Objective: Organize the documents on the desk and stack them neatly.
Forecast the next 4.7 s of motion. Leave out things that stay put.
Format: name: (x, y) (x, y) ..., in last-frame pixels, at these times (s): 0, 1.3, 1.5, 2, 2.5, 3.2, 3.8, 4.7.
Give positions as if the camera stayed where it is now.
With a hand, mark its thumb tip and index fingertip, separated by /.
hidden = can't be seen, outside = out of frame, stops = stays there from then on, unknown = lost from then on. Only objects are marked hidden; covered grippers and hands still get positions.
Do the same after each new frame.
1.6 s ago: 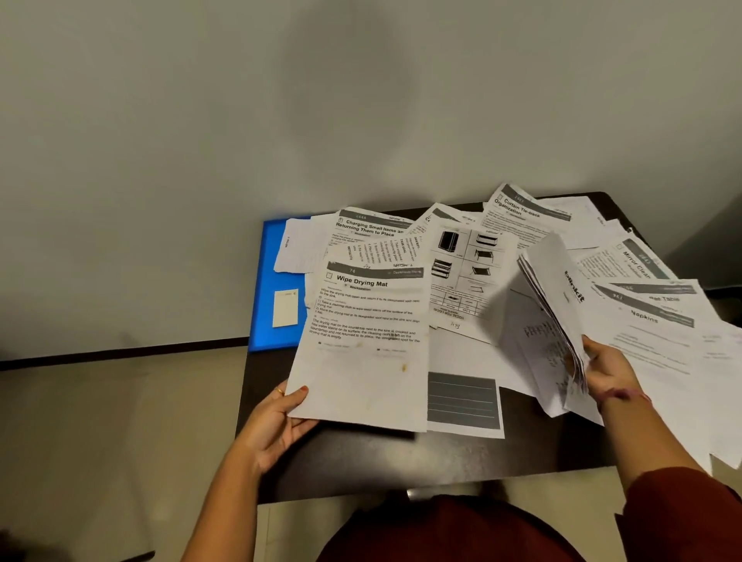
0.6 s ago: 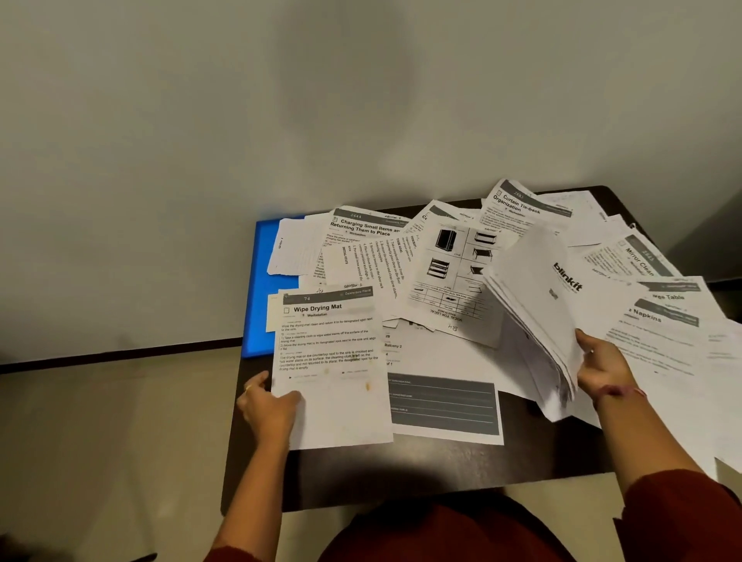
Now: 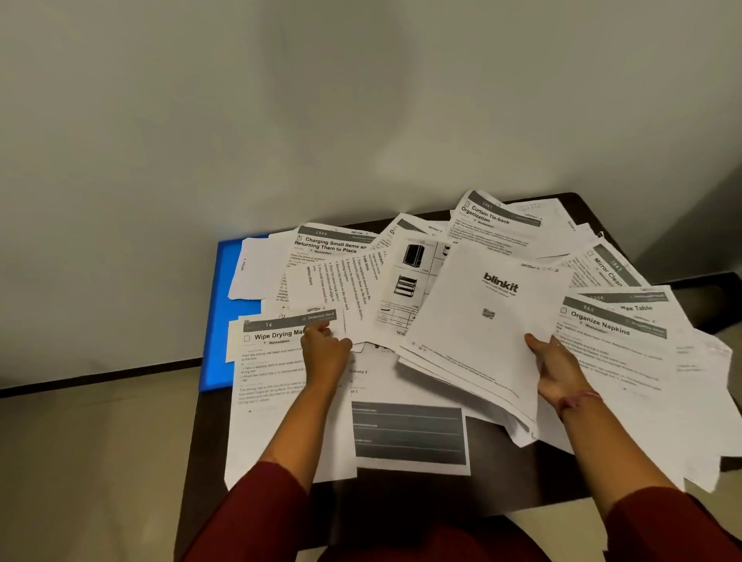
paper stack with blinkit cover: (485, 330) (435, 291) (439, 288) (440, 269) (420, 306) (413, 313) (409, 314) (415, 317)
left hand: (345, 343)/(326, 324) (407, 282)/(402, 279) (418, 283)/(413, 276) (406, 291)/(390, 275) (386, 331)/(368, 309) (370, 344)/(367, 329) (355, 310)/(356, 306) (367, 297)/(341, 290)
right hand: (522, 338)/(523, 322) (463, 282)/(475, 278) (466, 278)/(481, 269) (477, 269)/(478, 252) (466, 304)/(485, 283) (467, 310)/(472, 298) (486, 299)/(485, 289) (487, 298)/(476, 292)

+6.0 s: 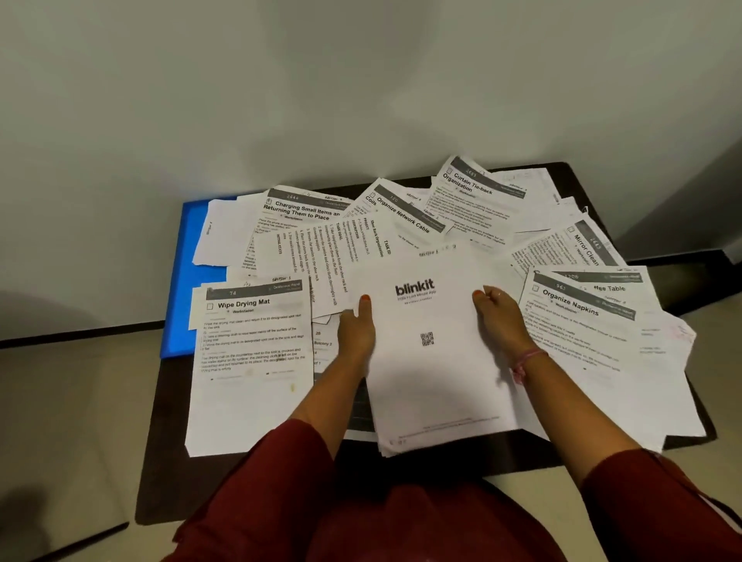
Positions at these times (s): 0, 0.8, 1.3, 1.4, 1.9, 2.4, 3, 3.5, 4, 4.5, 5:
paper stack with blinkit cover: (429, 345) (435, 375) stops
left hand: (364, 294)/(348, 305) (385, 344)/(349, 329) (377, 351)/(348, 333) (377, 348)/(360, 339) (390, 301)/(390, 286) (406, 318)/(413, 291) (411, 327)/(415, 319) (420, 322)/(416, 323) (413, 325)/(419, 321) (414, 327)/(420, 323) (413, 331)/(418, 325)
right hand: (475, 293)/(467, 299) (488, 319)/(488, 329) (458, 289)/(445, 286) (459, 293)/(445, 288) (460, 287)/(451, 285) (462, 324)/(455, 321) (455, 289)/(446, 285) (455, 289)/(447, 286) (456, 321)/(455, 321) (459, 289)/(452, 283) (459, 318)/(457, 317)

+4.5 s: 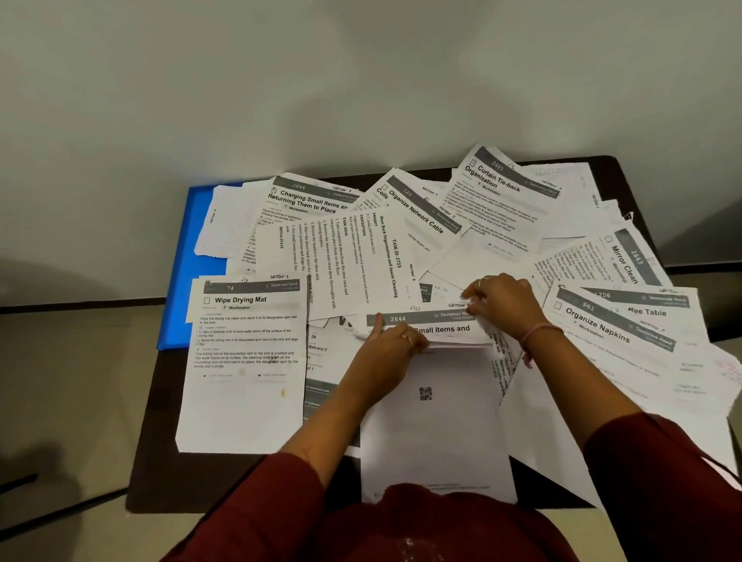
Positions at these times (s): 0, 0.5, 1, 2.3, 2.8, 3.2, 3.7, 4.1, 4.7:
paper stack with blinkit cover: (430, 400) (429, 399) (429, 399) (428, 399) (429, 400) (429, 396) (430, 393) (421, 325) (375, 264)
left hand: (412, 342)/(420, 337) (411, 347)/(418, 340) (420, 340)/(424, 333) (417, 338)/(415, 339) (417, 334)/(415, 329) (409, 330)/(383, 292) (380, 343)/(345, 318) (373, 334)/(360, 313) (326, 286)/(311, 270)
right hand: (468, 301)/(462, 293) (464, 336)/(461, 334) (462, 311)/(459, 297) (461, 318)/(457, 318) (458, 309)/(457, 293) (479, 295)/(475, 310) (479, 367)/(464, 345) (475, 306)/(465, 283) (438, 252)/(437, 229)

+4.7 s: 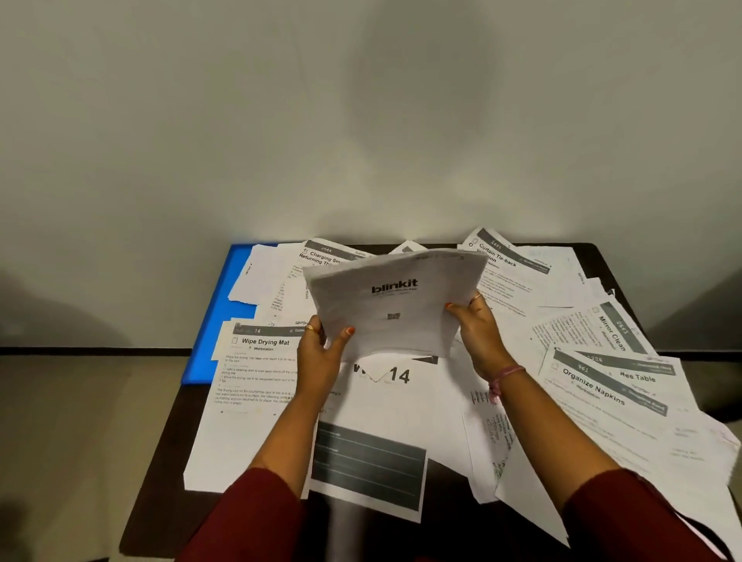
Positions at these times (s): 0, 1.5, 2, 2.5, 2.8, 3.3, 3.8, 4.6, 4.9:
paper stack with blinkit cover: (395, 311) (298, 293) (227, 339) (225, 326) (235, 324) (242, 317) (243, 304) (256, 300) (259, 298)
Charging Small Items sheet: (319, 261) (319, 261) (319, 261) (319, 261) (327, 270) (338, 289) (344, 301) (356, 299) (356, 302)
Task ID 2723 text sheet: (292, 299) (292, 299) (292, 299) (292, 299) (247, 289) (290, 319) (326, 322) (354, 319) (368, 317)
handwritten notebook page: (257, 275) (257, 275) (257, 275) (257, 275) (271, 260) (295, 271) (322, 267) (331, 267) (334, 268)
left hand: (351, 327)/(340, 313) (252, 322)/(259, 315) (184, 365)/(193, 363) (187, 354)/(191, 349) (196, 350)/(201, 346) (202, 340)/(209, 338) (200, 320)/(210, 320) (213, 315)/(219, 319) (217, 313)/(223, 316)
right hand: (449, 304)/(448, 285) (353, 309)/(344, 296) (297, 315)/(290, 315) (261, 312)/(272, 284) (276, 322)/(287, 301) (285, 361)/(295, 326) (289, 348)/(309, 340) (281, 329)/(295, 317) (283, 313)/(297, 300)

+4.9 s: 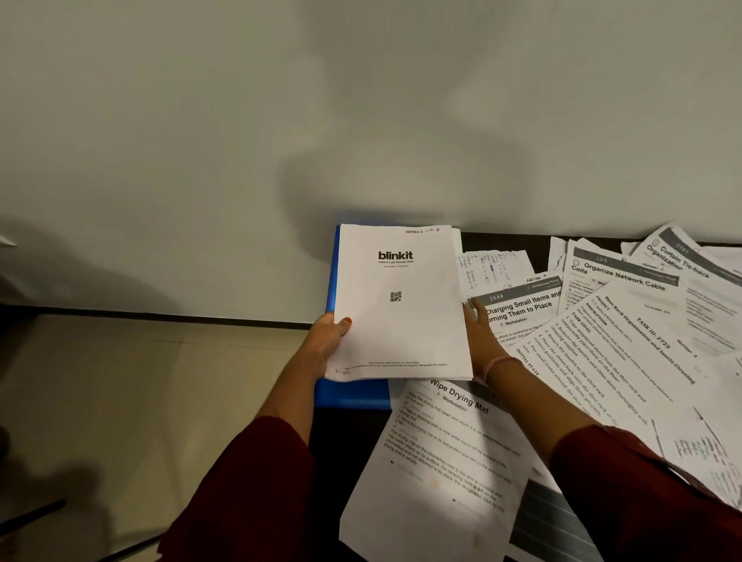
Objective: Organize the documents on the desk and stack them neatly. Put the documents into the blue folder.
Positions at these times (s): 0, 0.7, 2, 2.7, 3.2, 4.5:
Wipe Drying Mat sheet: (443, 466) (443, 466) (452, 495) (589, 500) (648, 509) (649, 443)
Charging Small Items sheet: (518, 313) (527, 313) (525, 331) stops
handwritten notebook page: (495, 269) (494, 277) (509, 321) stops
left hand: (348, 317)/(349, 319) (349, 309)/(337, 306) (406, 440)/(400, 439) (532, 477)/(538, 477) (590, 494)/(592, 487) (589, 425)/(584, 418)
right hand: (438, 325)/(441, 304) (460, 332)/(459, 310) (531, 473)/(538, 457) (668, 454)/(661, 436) (736, 470)/(735, 460) outside/(738, 397)

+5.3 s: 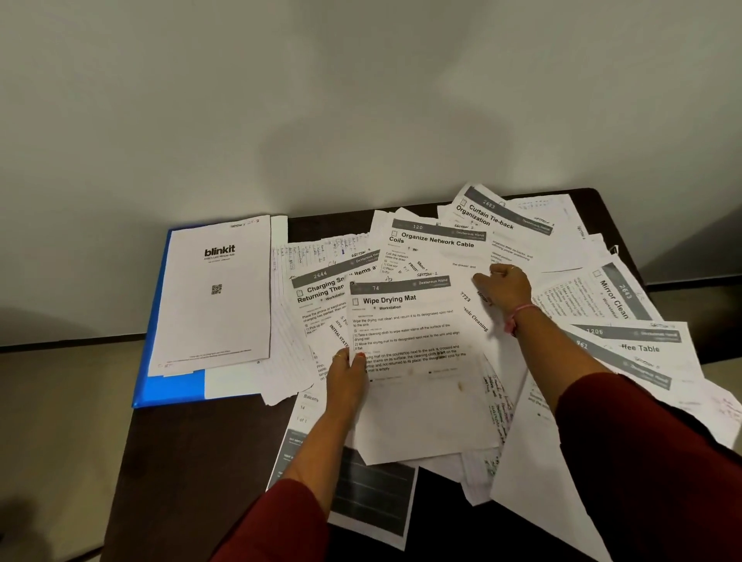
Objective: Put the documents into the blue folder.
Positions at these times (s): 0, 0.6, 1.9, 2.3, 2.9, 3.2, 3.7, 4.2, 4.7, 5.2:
Wipe Drying Mat sheet: (417, 363) (420, 363) (412, 363) (388, 367) (300, 372) (305, 394) (365, 437) (378, 425) (388, 399) (411, 393)
Organize Network Cable Coils sheet: (438, 257) (452, 256) (488, 202) (536, 186) (486, 368) (440, 384) (427, 358) (419, 342) hidden hidden
left hand: (360, 355)/(366, 351) (359, 357)/(365, 355) (355, 355)/(361, 345) (332, 363)/(338, 353) (289, 406)/(297, 392) (286, 418)/(294, 405) (299, 426)/(307, 421) (308, 413)/(316, 403) (335, 385)/(333, 371) (355, 379)/(362, 369)
right hand: (475, 280)/(487, 272) (486, 278)/(486, 261) (538, 190)/(529, 194) (626, 163)/(610, 173) (539, 343)/(530, 345) (488, 352)/(486, 348) (436, 363)/(441, 355) (436, 369)/(430, 356) (456, 349)/(436, 351) (462, 370)/(452, 359)

